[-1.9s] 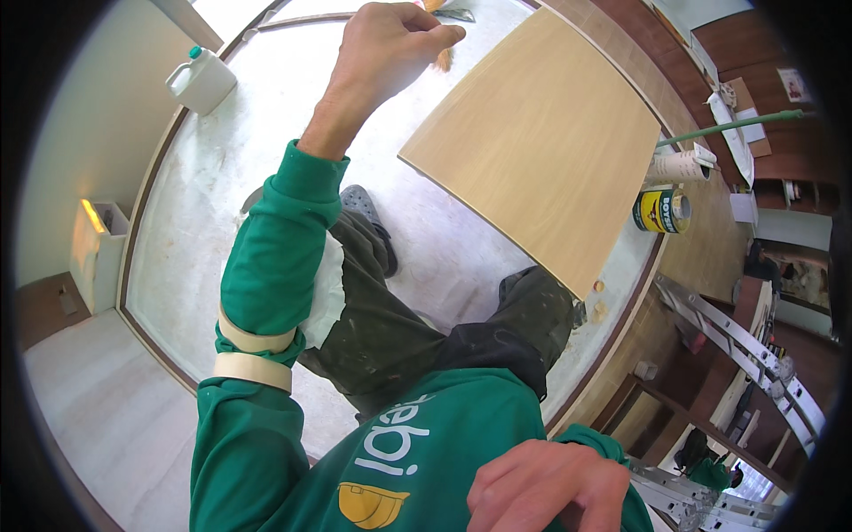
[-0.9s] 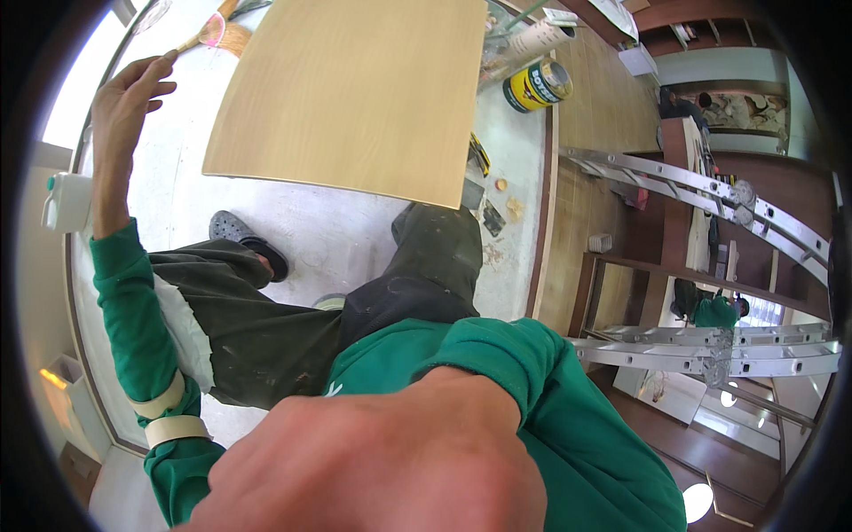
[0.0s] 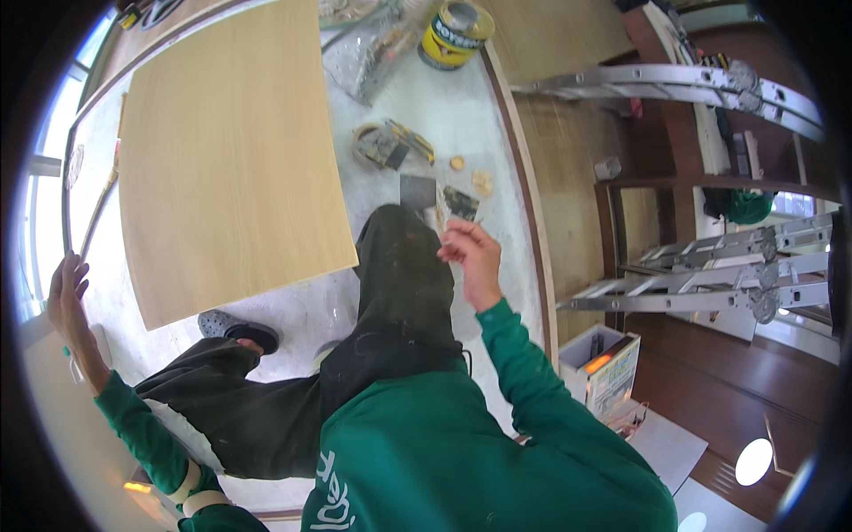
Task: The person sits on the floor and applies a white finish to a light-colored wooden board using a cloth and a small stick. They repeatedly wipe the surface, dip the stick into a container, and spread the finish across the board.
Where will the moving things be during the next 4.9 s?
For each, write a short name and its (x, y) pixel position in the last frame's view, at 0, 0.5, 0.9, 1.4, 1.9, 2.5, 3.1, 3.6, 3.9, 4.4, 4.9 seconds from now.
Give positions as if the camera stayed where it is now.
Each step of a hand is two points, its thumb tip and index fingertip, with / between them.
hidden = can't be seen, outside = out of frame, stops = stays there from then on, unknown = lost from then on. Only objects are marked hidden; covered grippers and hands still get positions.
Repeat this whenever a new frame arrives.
thin wooden stick brush: (442, 223) (440, 223) (444, 225) (464, 195) (486, 161) (483, 164) (482, 163) (490, 171) (523, 178) (290, 239) (171, 309)
left hand: (67, 260)/(67, 253) (65, 256)/(67, 249) (69, 257)/(71, 251) (70, 255)/(73, 252) (72, 255)/(73, 252) (78, 252)/(80, 253) (77, 255)/(79, 255) (78, 246)/(79, 248) (68, 251)/(69, 250) (36, 291)/(44, 286) (38, 301)/(48, 296)
right hand: (455, 234)/(449, 226) (444, 234)/(446, 228) (444, 235)/(446, 234) (474, 181)/(470, 175) (481, 157)/(478, 158) (477, 160)/(475, 161) (475, 159)/(472, 160) (486, 168)/(483, 168) (520, 172)/(515, 171) (305, 226)/(280, 228) (172, 310)/(164, 307)

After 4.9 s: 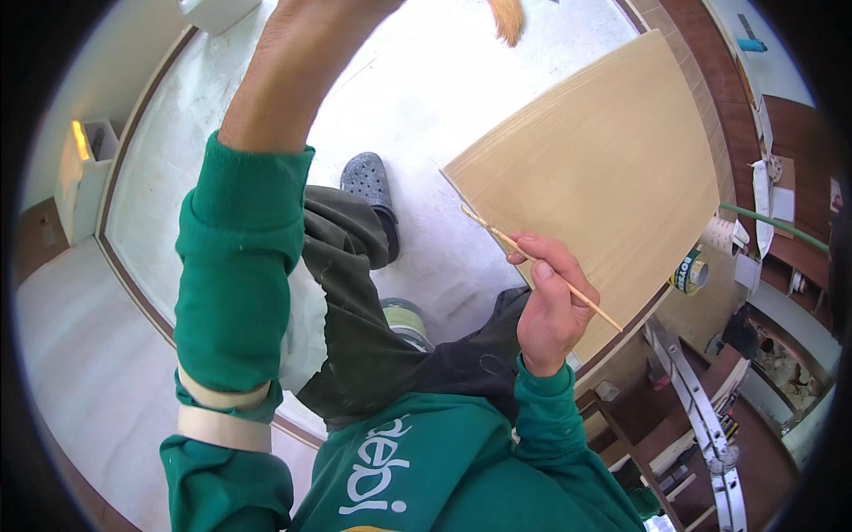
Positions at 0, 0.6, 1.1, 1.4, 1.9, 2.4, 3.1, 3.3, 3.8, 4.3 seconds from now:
thin wooden stick brush: (542, 267) (527, 254) (527, 253) (526, 253) (524, 250) (525, 251) (524, 249) (524, 247) (521, 246) (524, 255)
left hand: outside (500, 45)/(468, 49) (492, 53)/(461, 55) (488, 53)/(458, 59) (479, 55)/(451, 61) (466, 54)/(441, 63) (456, 54)/(432, 69) stops
right hand: (539, 266)/(527, 241) (519, 250)/(508, 225) (515, 244)/(505, 222) (512, 241)/(503, 221) (512, 238)/(503, 218) (511, 239)/(503, 220) (511, 236)/(501, 215) (512, 237)/(502, 216) (509, 234)/(499, 214) (511, 241)/(499, 222)

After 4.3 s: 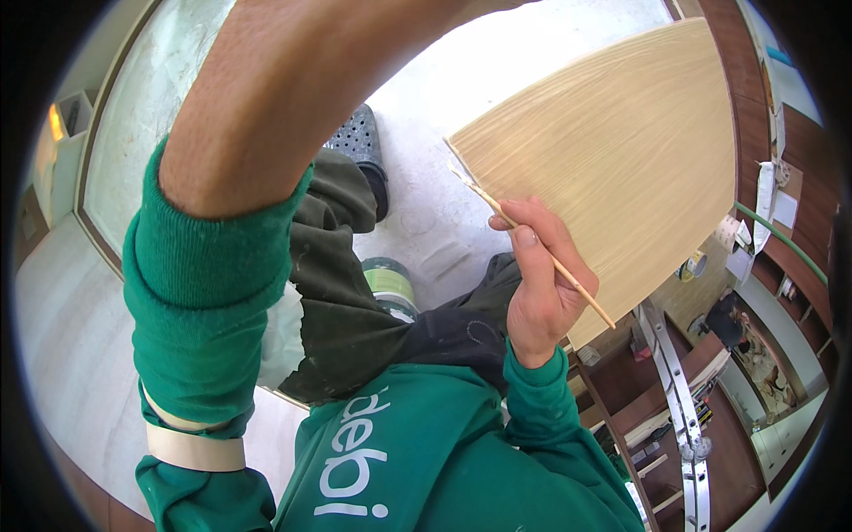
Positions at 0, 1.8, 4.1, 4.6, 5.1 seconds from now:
thin wooden stick brush: (535, 247) (538, 245) (531, 234) (537, 242) (553, 271)
left hand: outside/(452, 15) outside/(464, 14) outside unknown
right hand: (522, 229)/(510, 205) (529, 228)/(517, 206) (522, 215)/(507, 190) (527, 221)/(516, 199) (545, 256)/(531, 228)

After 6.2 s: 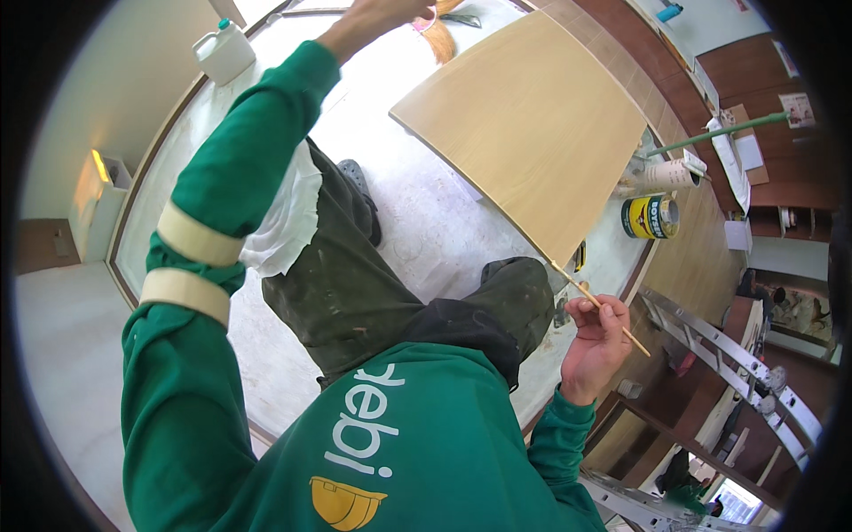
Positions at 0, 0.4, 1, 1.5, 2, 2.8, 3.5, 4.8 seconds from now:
thin wooden stick brush: (599, 306) (609, 297) (602, 311) (593, 304) (589, 302) (589, 306) (604, 317) (611, 342)
left hand: outside (429, 171)/(391, 141) (425, 147)/(388, 113) (432, 164)/(401, 116) (455, 194)/(430, 140) (488, 238)/(469, 180) (515, 274)/(503, 215) (529, 314)/(550, 277)
right hand: (607, 309)/(599, 298) (617, 300)/(609, 288) (613, 311)/(604, 301) (603, 304)/(595, 293) (597, 301)/(589, 289) (598, 306)/(590, 295) (613, 318)/(607, 306) (618, 342)/(614, 331)

